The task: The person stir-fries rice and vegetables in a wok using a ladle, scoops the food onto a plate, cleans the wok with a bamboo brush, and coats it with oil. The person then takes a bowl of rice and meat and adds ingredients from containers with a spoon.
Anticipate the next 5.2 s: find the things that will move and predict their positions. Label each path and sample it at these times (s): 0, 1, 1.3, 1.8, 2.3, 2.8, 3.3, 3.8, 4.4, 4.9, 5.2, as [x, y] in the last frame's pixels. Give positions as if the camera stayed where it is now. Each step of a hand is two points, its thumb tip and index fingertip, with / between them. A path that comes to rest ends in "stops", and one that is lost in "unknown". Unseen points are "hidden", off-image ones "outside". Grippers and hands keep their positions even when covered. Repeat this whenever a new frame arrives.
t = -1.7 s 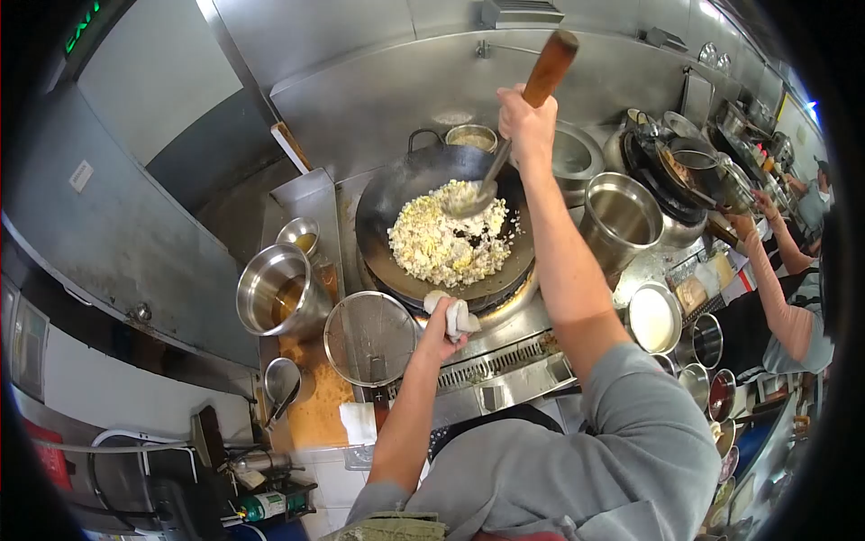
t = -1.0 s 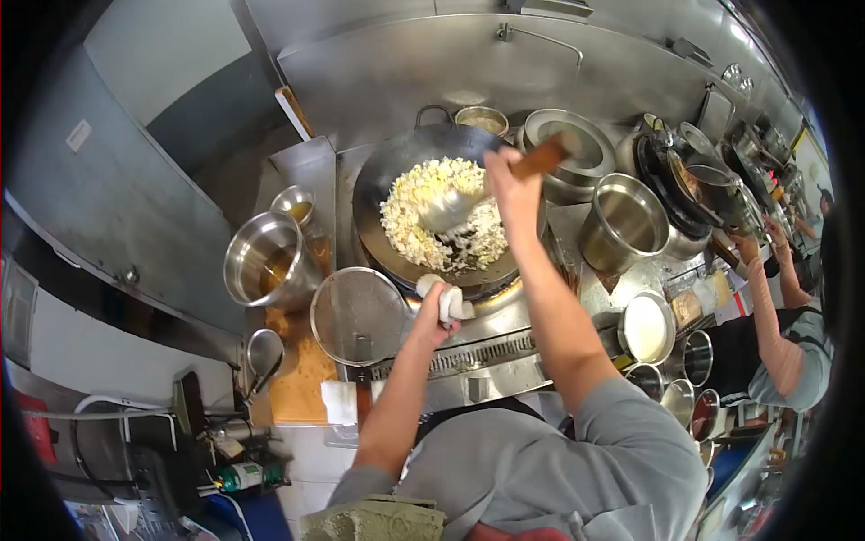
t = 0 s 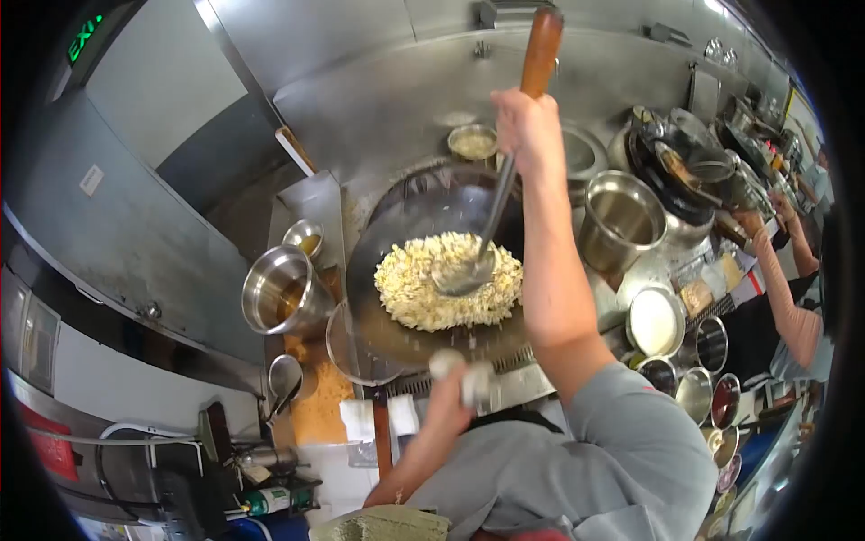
large black wok: [443, 275] [433, 236] [438, 230] [436, 225] [443, 234] [455, 225] [462, 288] [448, 252] [435, 238] [431, 234] [428, 237]
steel ladle with wooden handle: [508, 173] [456, 190] [487, 182] [461, 163] [475, 177] [491, 171] [504, 147] [498, 234] [466, 186] [458, 169] [446, 191]
folded white cloth: [465, 376] [446, 312] [447, 314] [448, 315] [446, 316] [445, 318] [461, 386] [463, 324] [454, 312] stops
left hand: [457, 358]/[459, 351] [441, 296]/[450, 300] [444, 296]/[454, 308] [447, 299]/[452, 307] [437, 296]/[448, 304] [438, 296]/[453, 305] [453, 365]/[463, 361] [458, 312]/[466, 311] [450, 295]/[455, 297] stops
right hand: [498, 94]/[515, 114] [445, 140]/[458, 163] [471, 142]/[487, 157] [443, 109]/[458, 125] [451, 152]/[463, 159] [483, 131]/[485, 142] [494, 82]/[495, 102] [491, 172]/[491, 193] [451, 137]/[460, 153] [456, 111]/[463, 121] [436, 145]/[450, 161]

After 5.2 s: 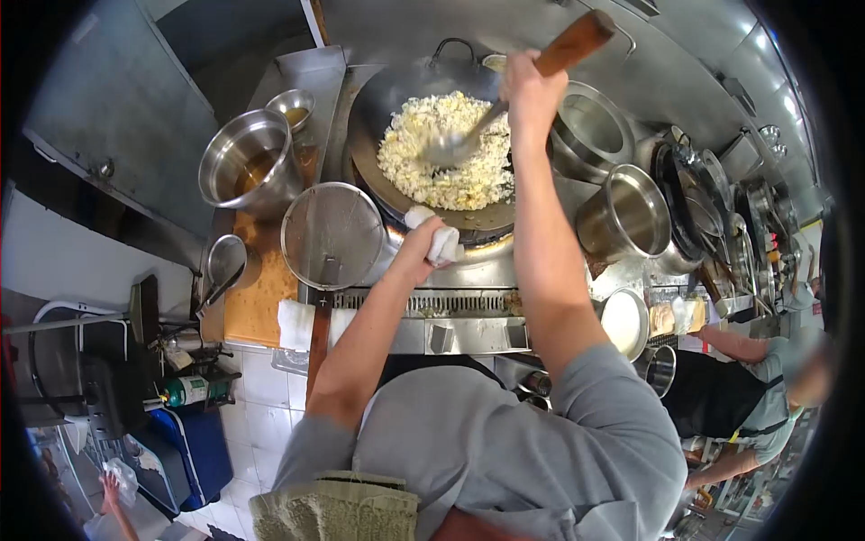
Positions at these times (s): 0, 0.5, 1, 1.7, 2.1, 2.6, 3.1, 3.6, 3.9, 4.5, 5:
large black wok: [441, 146] [445, 142] [454, 140] [456, 161] [470, 170] [452, 149] [454, 146] [445, 142] [447, 143] [454, 138] [467, 151]
steel ladle with wooden handle: [501, 104] [541, 152] [565, 69] [544, 154] [537, 167] [529, 106] [558, 70] [507, 89] [518, 111] [520, 88] [539, 137]
folded white cloth: [438, 238] [439, 239] [437, 238] [443, 255] [456, 253] [436, 236] [435, 239] [437, 239] [434, 238] [433, 237] [442, 246]
left hand: [442, 222]/[446, 227] [442, 220]/[447, 227] [440, 219]/[446, 224] [443, 233]/[449, 239] [452, 242]/[458, 245] [438, 216]/[443, 221] [441, 221]/[446, 230] [442, 225]/[444, 233] [439, 220]/[445, 230] [441, 228]/[443, 232] [445, 231]/[449, 231]
right hand: [512, 52]/[522, 74] [552, 93]/[562, 120] [582, 16]/[590, 33] [557, 82]/[551, 98] [552, 108]/[548, 121] [557, 47]/[552, 71] [567, 16]/[574, 35] [517, 39]/[521, 61] [531, 72]/[537, 96] [545, 37]/[549, 51] [546, 88]/[540, 106]

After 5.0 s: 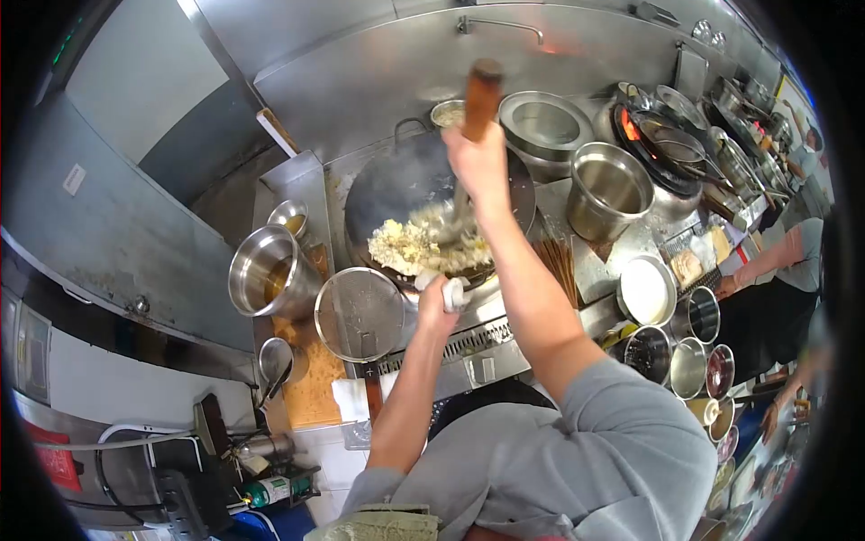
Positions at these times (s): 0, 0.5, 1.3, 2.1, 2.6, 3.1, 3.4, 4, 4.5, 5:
large black wok: [437, 203] [443, 256] [418, 209] [415, 209] [423, 200] [432, 196] [435, 214] [442, 251] [434, 216] [432, 205]
steel ladle with wooden handle: [466, 169] [487, 125] [441, 164] [430, 147] [464, 154] [457, 165] [488, 168] [515, 136] [529, 262] [501, 252]
folded white cloth: [447, 289] [467, 360] [439, 283] [437, 286] [437, 285] [440, 281] [447, 304] [462, 360] [438, 302] [431, 285]
left hand: [444, 276]/[449, 275] [453, 325]/[459, 324] [436, 268]/[446, 276] [435, 269]/[445, 278] [434, 268]/[442, 277] [436, 264]/[442, 266] [443, 287]/[450, 287] [453, 330]/[457, 323] [427, 283]/[436, 285] [425, 268]/[432, 273]
right hand: [453, 129]/[457, 144] [485, 67]/[487, 84] [429, 102]/[440, 117] [426, 97]/[440, 109] [456, 120]/[470, 136] [441, 108]/[448, 126] [475, 106]/[482, 128] [508, 74]/[523, 92] [560, 296]/[552, 259] [538, 308]/[527, 261]

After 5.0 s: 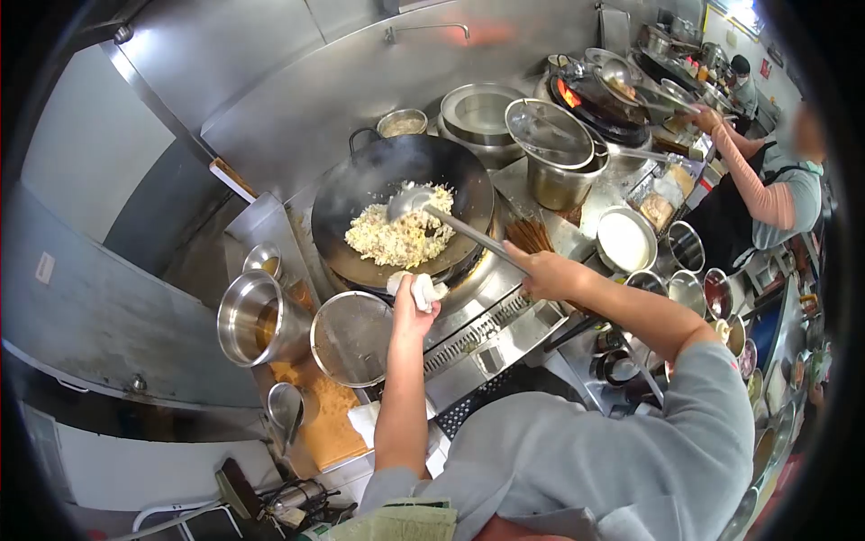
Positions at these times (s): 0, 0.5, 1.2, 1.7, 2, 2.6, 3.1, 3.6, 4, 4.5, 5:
large black wok: [401, 212] [405, 210] [410, 204] [425, 228] [421, 222] [408, 215] [403, 212] [401, 211] [408, 209] [396, 213] [418, 256]
steel ladle with wooden handle: [480, 238] [470, 215] [505, 252] [498, 254] [542, 273] [502, 221] [454, 148] [427, 138] [437, 170] [429, 115] [428, 116]
folded white cloth: [420, 289] [420, 290] [431, 286] [473, 330] [455, 306] [435, 284] [438, 283] [437, 284] [439, 285] [436, 284] [480, 341]
left hand: [410, 274]/[418, 277] [411, 273]/[418, 277] [424, 273]/[430, 271] [463, 315]/[463, 306] [438, 287]/[449, 284] [422, 268]/[432, 268] [426, 267]/[440, 272] [424, 271]/[436, 275] [423, 270]/[436, 274] [429, 269]/[438, 273] [469, 319]/[462, 310]
right hand: [530, 280]/[507, 240] [522, 251]/[489, 215] [550, 289]/[526, 255] [537, 296]/[521, 285] [608, 311]/[596, 312] [557, 256]/[546, 257] [441, 97]/[455, 113] [396, 94]/[407, 110] [414, 153]/[428, 162] [417, 64]/[432, 73] [410, 42]/[424, 55]

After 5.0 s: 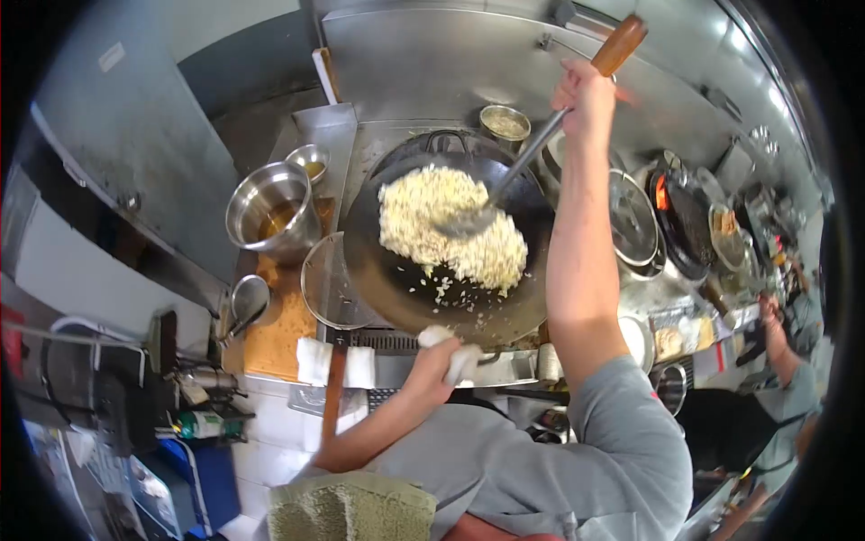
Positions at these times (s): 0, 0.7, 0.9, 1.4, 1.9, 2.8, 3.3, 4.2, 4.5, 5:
large black wok: [451, 248] [455, 240] [454, 204] [452, 196] [451, 192] [478, 193] [480, 195] [468, 241] [489, 220] [481, 211]
steel ladle with wooden handle: [543, 135] [543, 113] [549, 111] [527, 135] [494, 151] [491, 140] [511, 154] [534, 125] [536, 190] [500, 292]
folded white cloth: [456, 356] [456, 351] [442, 277] [439, 276] [440, 276] [436, 281] [441, 272] [458, 349] [455, 317] [447, 279]
left hand: [460, 331]/[458, 318] [453, 322]/[457, 319] [439, 260]/[445, 261] [442, 259]/[448, 266] [445, 263]/[447, 269] [440, 256]/[456, 275] [446, 255]/[452, 260] [460, 333]/[466, 322] [456, 300]/[461, 299] [449, 259]/[458, 265]
right hand: [571, 62]/[575, 81] [581, 43]/[576, 66] [595, 31]/[600, 61] [531, 84]/[538, 100] [496, 110]/[505, 126] [517, 88]/[518, 103] [552, 108]/[548, 111] [562, 87]/[559, 103] [576, 158]/[569, 173] [538, 320]/[517, 312]

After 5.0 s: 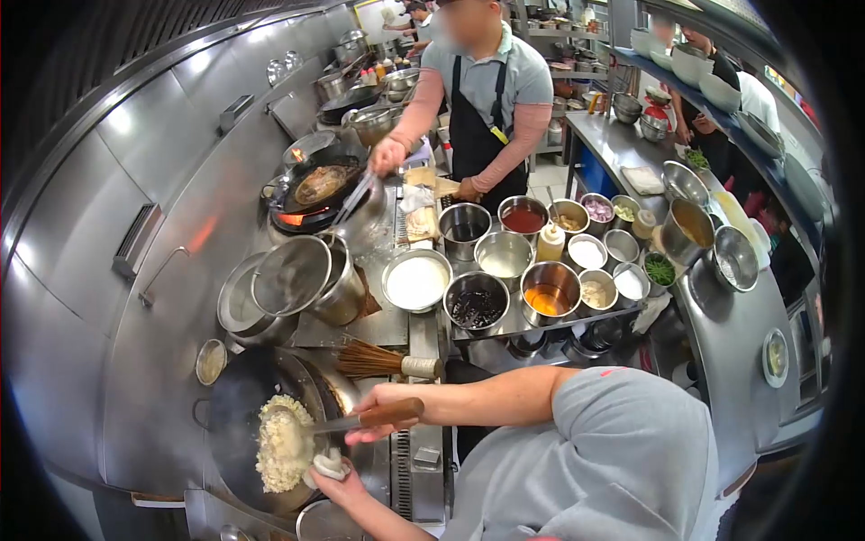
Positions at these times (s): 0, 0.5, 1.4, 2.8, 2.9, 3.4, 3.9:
large black wok: [268, 430] [272, 429] [279, 427] [333, 396] hidden hidden hidden
steel ladle with wooden handle: [338, 425] [323, 413] [329, 406] [342, 405] stops
folded white cloth: [327, 467] [326, 463] [381, 445] hidden hidden hidden hidden
shallow steel bowl: [776, 357] [776, 357] [776, 357] [776, 357] [776, 357] [778, 354] [758, 380]
white plate: [774, 360] [774, 360] [774, 360] [774, 360] [774, 360] [780, 356] [761, 379]
left hand: [308, 463]/[315, 455] [306, 459]/[314, 450] [366, 447]/[364, 444] [341, 425]/[354, 416] [378, 390]/[392, 384] [446, 351]/[459, 350] [426, 352]/[441, 353]
right hand: [350, 408]/[345, 423] [382, 406]/[357, 408] [371, 396]/[333, 387] [573, 350]/[563, 338] [642, 362]/[638, 352] [768, 372]/[774, 368] [742, 403]/[747, 400]

